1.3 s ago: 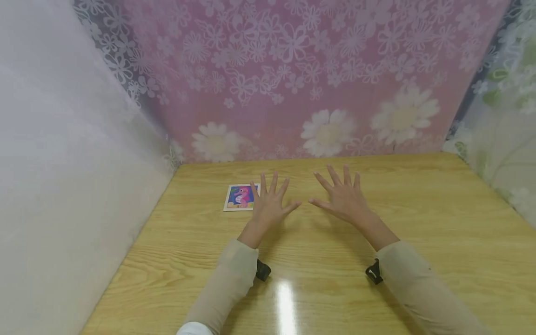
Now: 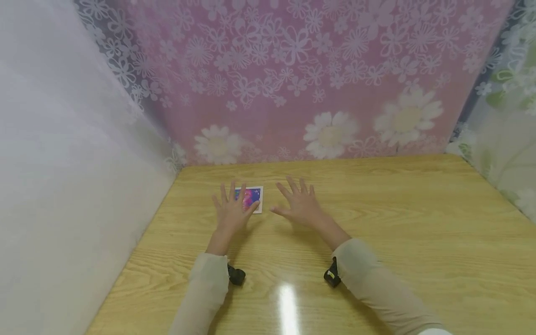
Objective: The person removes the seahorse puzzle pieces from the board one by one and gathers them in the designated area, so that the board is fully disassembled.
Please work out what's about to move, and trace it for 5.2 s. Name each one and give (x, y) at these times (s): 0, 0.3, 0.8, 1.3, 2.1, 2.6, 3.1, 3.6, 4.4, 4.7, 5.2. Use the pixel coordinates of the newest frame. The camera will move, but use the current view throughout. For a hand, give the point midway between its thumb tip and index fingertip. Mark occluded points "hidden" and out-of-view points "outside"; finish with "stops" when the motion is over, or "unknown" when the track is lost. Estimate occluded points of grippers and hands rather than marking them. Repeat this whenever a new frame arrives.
seahorse puzzle board: (245, 200) (245, 200) (245, 200) (245, 200) (251, 202) (259, 204) (263, 206) (269, 208) (278, 210) (282, 211) (286, 212)
blue-green corner puzzle piece: (238, 193) (238, 193) (238, 193) (237, 192) (242, 195) (248, 196) (253, 198) (259, 199) (268, 201) (271, 202) (275, 203)
pink seahorse head puzzle piece: (248, 193) (248, 193) (248, 193) (246, 192) (251, 194) (258, 196) (262, 198) (268, 199) (278, 201) (281, 202) (285, 203)
left hand: (258, 193) (252, 194) (245, 199) (245, 202) (250, 204) (257, 207) (262, 209) unknown
right hand: (280, 195) (274, 196) (267, 198) (264, 203) (269, 207) (275, 209) (280, 209) (285, 212) (296, 215) (299, 216) (303, 217)

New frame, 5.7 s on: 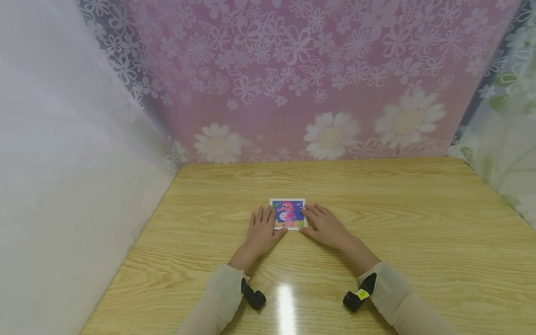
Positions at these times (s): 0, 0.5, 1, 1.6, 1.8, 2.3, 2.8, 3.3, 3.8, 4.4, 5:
seahorse puzzle board: (289, 214) (292, 215) (297, 217) (301, 218) (302, 218) (306, 219) (311, 220) (317, 220) (319, 221) (323, 222) (328, 223)
blue-green corner puzzle piece: (277, 205) (281, 206) (285, 207) (289, 208) (291, 208) (294, 209) (299, 210) (304, 210) (306, 211) (311, 212) (315, 213)
pink seahorse head puzzle piece: (288, 205) (292, 206) (296, 207) (300, 208) (302, 208) (305, 209) (310, 210) (315, 211) (318, 211) (323, 212) (327, 213)

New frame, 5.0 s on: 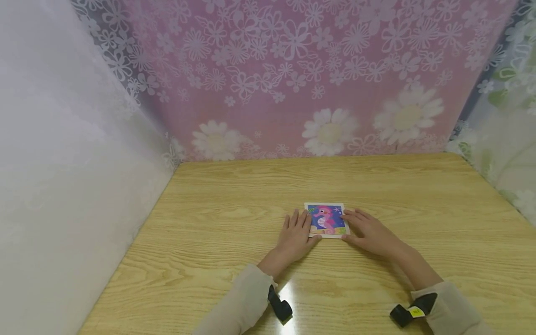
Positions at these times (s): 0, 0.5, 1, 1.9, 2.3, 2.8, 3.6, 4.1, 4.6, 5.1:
right hand: (347, 226) (348, 227) (349, 227) (329, 214) (321, 210) stops

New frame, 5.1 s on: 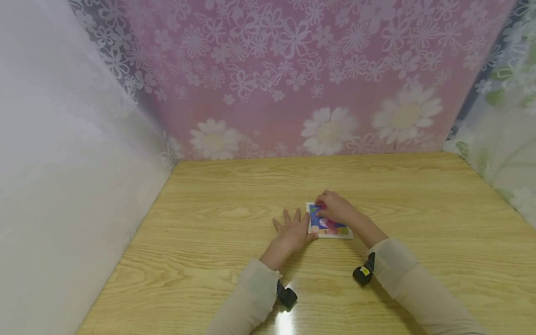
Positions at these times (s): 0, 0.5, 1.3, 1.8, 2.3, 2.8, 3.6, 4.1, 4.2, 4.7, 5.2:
blue-green corner puzzle piece: (314, 209) (314, 210) (315, 209) (315, 209) (316, 209) (316, 209) (316, 207) (316, 207) (316, 207) (324, 202) (344, 200)
right hand: (321, 210) (323, 210) (323, 209) (323, 209) (322, 209) (323, 207) (324, 204) (323, 203) (324, 204) (332, 199) (352, 197)

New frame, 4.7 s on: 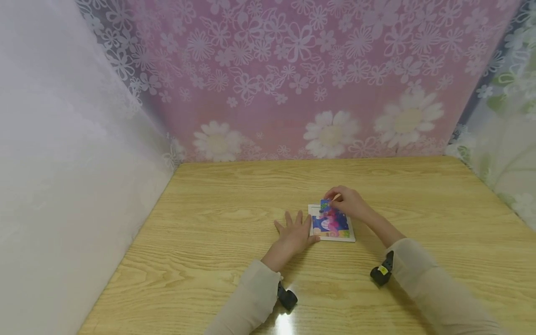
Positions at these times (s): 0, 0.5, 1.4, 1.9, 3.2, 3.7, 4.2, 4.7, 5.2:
blue-green corner puzzle piece: (326, 205) (346, 203) (364, 211) (367, 212) (366, 212) (366, 212) (366, 212) (366, 213) hidden
right hand: (334, 201) (354, 200) (371, 207) (374, 207) (373, 209) (372, 209) (372, 208) (363, 206) (345, 207)

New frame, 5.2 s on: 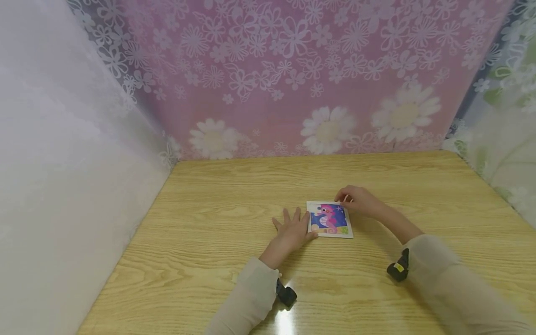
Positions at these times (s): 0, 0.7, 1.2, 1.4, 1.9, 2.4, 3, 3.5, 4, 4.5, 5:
right hand: (343, 203) (328, 209) (328, 210) (328, 209) (328, 208) (329, 207) (332, 207) (332, 207) (333, 204) stops

